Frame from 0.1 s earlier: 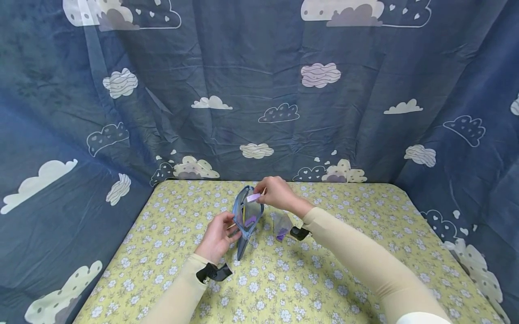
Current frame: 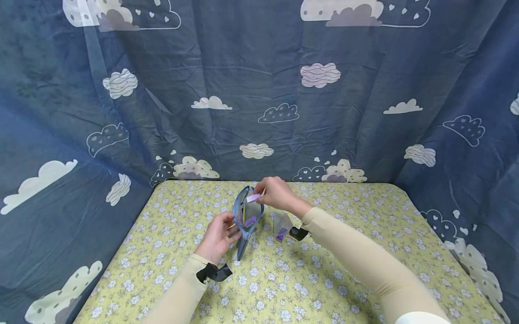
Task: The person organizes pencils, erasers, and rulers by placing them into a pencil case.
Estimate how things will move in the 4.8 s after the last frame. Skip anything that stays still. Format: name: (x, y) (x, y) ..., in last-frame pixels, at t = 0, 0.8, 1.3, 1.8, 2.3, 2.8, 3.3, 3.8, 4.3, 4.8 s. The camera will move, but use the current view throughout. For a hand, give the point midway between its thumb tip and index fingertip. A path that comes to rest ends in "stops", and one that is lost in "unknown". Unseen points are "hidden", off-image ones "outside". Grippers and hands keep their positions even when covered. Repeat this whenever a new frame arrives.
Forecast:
pale lilac eraser: (254, 197) (252, 200) (250, 213) stops
left hand: (241, 213) (239, 215) (239, 216) (237, 218) (235, 218) (235, 217) (235, 218) stops
right hand: (262, 197) (260, 200) (259, 197) (265, 195) (272, 197) (283, 202) (290, 210) (288, 214) (287, 216) (286, 218)

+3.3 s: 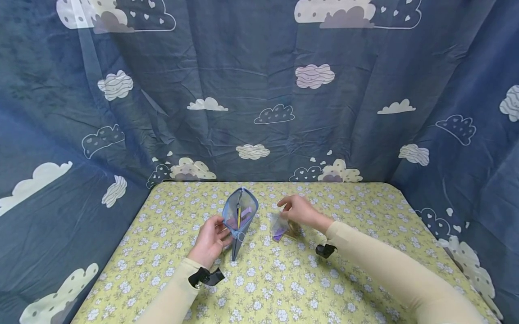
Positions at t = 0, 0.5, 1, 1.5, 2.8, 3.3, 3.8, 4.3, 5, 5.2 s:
frosted translucent ruler: (277, 223) (277, 223) (276, 222) (278, 222) (280, 222) (281, 222) (282, 222) (283, 216) (276, 209) (272, 206)
right hand: (287, 210) (285, 214) (283, 215) (283, 218) (288, 216) (293, 216) (294, 213) (295, 208) (289, 199) (286, 196)

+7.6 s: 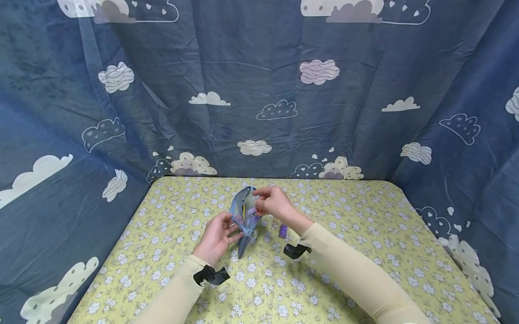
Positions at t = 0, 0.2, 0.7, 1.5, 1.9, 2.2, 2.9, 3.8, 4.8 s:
right hand: (262, 198) (262, 198) (269, 198) (282, 199) (287, 202) (289, 206) (285, 213) (284, 216) (289, 215)

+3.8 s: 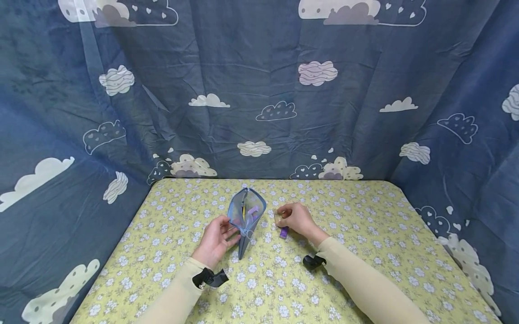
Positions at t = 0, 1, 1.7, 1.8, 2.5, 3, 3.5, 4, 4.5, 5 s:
clear triangle ruler: (280, 221) (281, 220) (283, 218) (283, 217) (284, 210) (281, 207) (271, 204) (259, 204) (253, 207) (250, 208)
right hand: (284, 217) (289, 216) (292, 213) (292, 212) (293, 204) (288, 199) (278, 197) (270, 198) (263, 203) (261, 202)

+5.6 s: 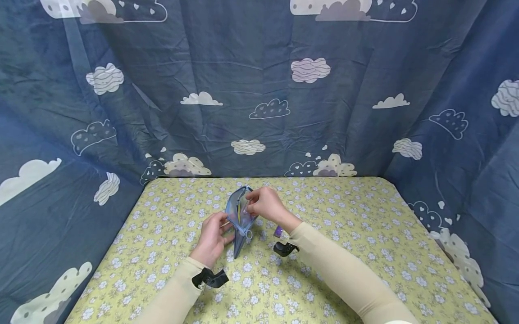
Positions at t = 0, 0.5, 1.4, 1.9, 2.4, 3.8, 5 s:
right hand: (254, 203) (254, 201) (258, 200) (262, 205) (272, 209) (283, 227) (286, 233)

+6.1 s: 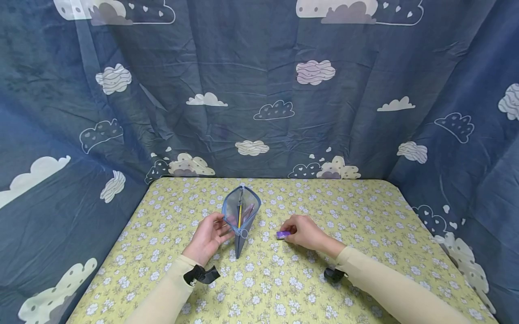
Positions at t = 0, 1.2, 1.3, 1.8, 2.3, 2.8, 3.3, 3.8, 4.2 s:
dark purple eraser: (284, 234) (286, 230) (287, 228) (284, 219) (279, 208) (275, 203) (273, 198) (265, 194) (260, 193)
right hand: (290, 235) (293, 232) (293, 230) (291, 222) (285, 209) (282, 205) (279, 200) (271, 196) (266, 195)

